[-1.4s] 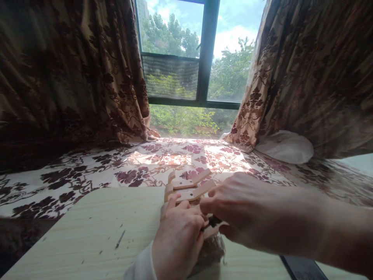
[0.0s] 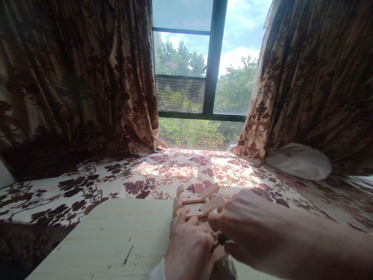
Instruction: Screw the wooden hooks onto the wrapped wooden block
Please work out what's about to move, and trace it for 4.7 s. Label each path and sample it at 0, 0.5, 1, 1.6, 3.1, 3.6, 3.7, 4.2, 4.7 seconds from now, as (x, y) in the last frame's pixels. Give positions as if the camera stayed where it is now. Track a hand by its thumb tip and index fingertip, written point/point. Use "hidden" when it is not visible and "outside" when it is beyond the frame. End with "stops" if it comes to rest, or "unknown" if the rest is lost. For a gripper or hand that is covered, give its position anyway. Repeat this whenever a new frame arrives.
small black-handled screwdriver: (221, 239) (220, 242) (221, 241) (221, 242) hidden (217, 238) (219, 243) (219, 246) (223, 244)
left hand: (218, 249)/(216, 254) (217, 247)/(219, 245) (216, 250)/(218, 251) (215, 249)/(217, 252) unknown
right hand: (224, 239)/(227, 248) (227, 244)/(230, 255) (227, 235)/(229, 246) (225, 237)/(235, 253) (229, 245)/(235, 255) (230, 240)/(237, 251) (227, 240)/(230, 250) (227, 239)/(232, 254) (234, 242)/(234, 257)

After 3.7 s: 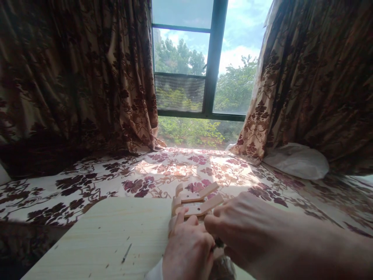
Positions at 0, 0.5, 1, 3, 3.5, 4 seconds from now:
small black-handled screwdriver: (219, 242) (218, 245) (222, 243) (221, 233) (218, 237) (218, 237)
left hand: (215, 248)/(215, 250) (218, 248)/(217, 247) (217, 244)/(222, 242) (217, 248)/(215, 247) (217, 248)/(217, 245) (218, 246)/(217, 240)
right hand: (226, 239)/(229, 249) (226, 238)/(232, 253) (233, 241)/(234, 255) (235, 234)/(236, 242) (229, 239)/(234, 246) (229, 240)/(231, 247)

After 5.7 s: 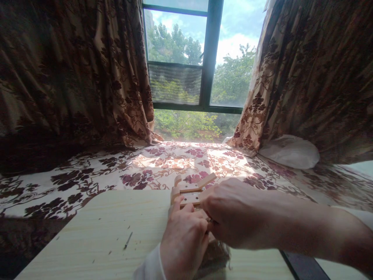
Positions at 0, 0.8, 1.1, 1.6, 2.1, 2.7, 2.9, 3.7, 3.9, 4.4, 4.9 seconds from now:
small black-handled screwdriver: hidden hidden hidden (214, 210) (206, 199) (217, 203) stops
left hand: (214, 226)/(212, 232) (215, 225)/(214, 232) (210, 231)/(216, 228) (213, 229)/(214, 234) (206, 228)/(205, 228) (204, 243)/(202, 243) (210, 236)/(210, 235) (209, 230)/(208, 237) (209, 232)/(209, 236) (208, 236)/(210, 235) (211, 232)/(212, 234)
right hand: (221, 222)/(222, 230) (212, 218)/(218, 227) (218, 218)/(222, 227) (217, 211)/(223, 214) (208, 205)/(210, 204) (216, 205)/(218, 205) (216, 207)/(216, 209) (213, 210)/(214, 208) (210, 208)/(219, 210) (214, 208)/(214, 210) (212, 207)/(217, 210)

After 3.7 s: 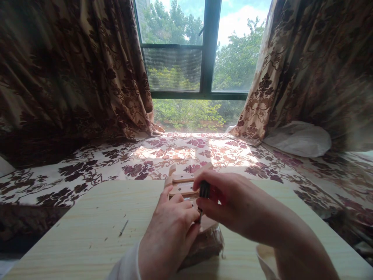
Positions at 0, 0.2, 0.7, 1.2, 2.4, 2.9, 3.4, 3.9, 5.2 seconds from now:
right hand: (202, 202)/(204, 201) (200, 200)/(209, 202) (203, 200)/(204, 202) (202, 199)/(207, 202) (198, 204)/(199, 203) (197, 202)/(204, 203) (198, 189)/(200, 189) (214, 195)/(210, 205) (207, 196)/(203, 203)

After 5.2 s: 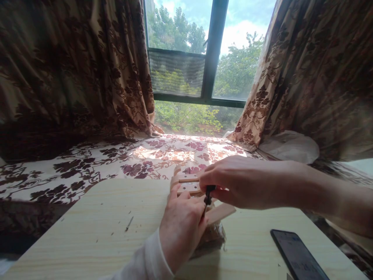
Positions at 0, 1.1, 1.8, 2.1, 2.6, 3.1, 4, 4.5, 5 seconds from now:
left hand: (207, 215)/(207, 217) (205, 215)/(207, 216) (206, 222)/(205, 218) (205, 223)/(204, 220) (209, 221)/(206, 214) (205, 213)/(208, 210) (205, 214)/(209, 216) (205, 215)/(209, 216) (207, 210)/(210, 209)
right hand: (215, 191)/(211, 198) (213, 197)/(211, 198) (213, 196)/(213, 200) (212, 198)/(209, 202) (214, 191)/(213, 195) (213, 196)/(214, 200) (216, 196)/(210, 198) (211, 194)/(213, 200) (208, 196)/(209, 197)

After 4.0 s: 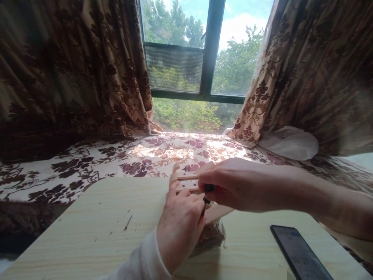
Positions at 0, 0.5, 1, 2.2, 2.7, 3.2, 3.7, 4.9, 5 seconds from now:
small black-handled screwdriver: (207, 194) (209, 195) (207, 195) hidden (202, 190) (206, 187) (208, 189) stops
left hand: (205, 212)/(208, 213) (204, 212)/(208, 213) (206, 208)/(210, 206) (206, 208)/(212, 206) (195, 217)/(200, 217) (204, 215)/(204, 217) (204, 217)/(202, 221) (203, 217)/(204, 217) (205, 217)/(203, 218)
right hand: (215, 193)/(209, 196) (210, 192)/(212, 197) (207, 194)/(208, 195) (204, 195)/(211, 200) (195, 188)/(204, 193) (201, 185)/(201, 184) (204, 185)/(204, 189) (207, 191)/(207, 190) (206, 191)/(204, 191)

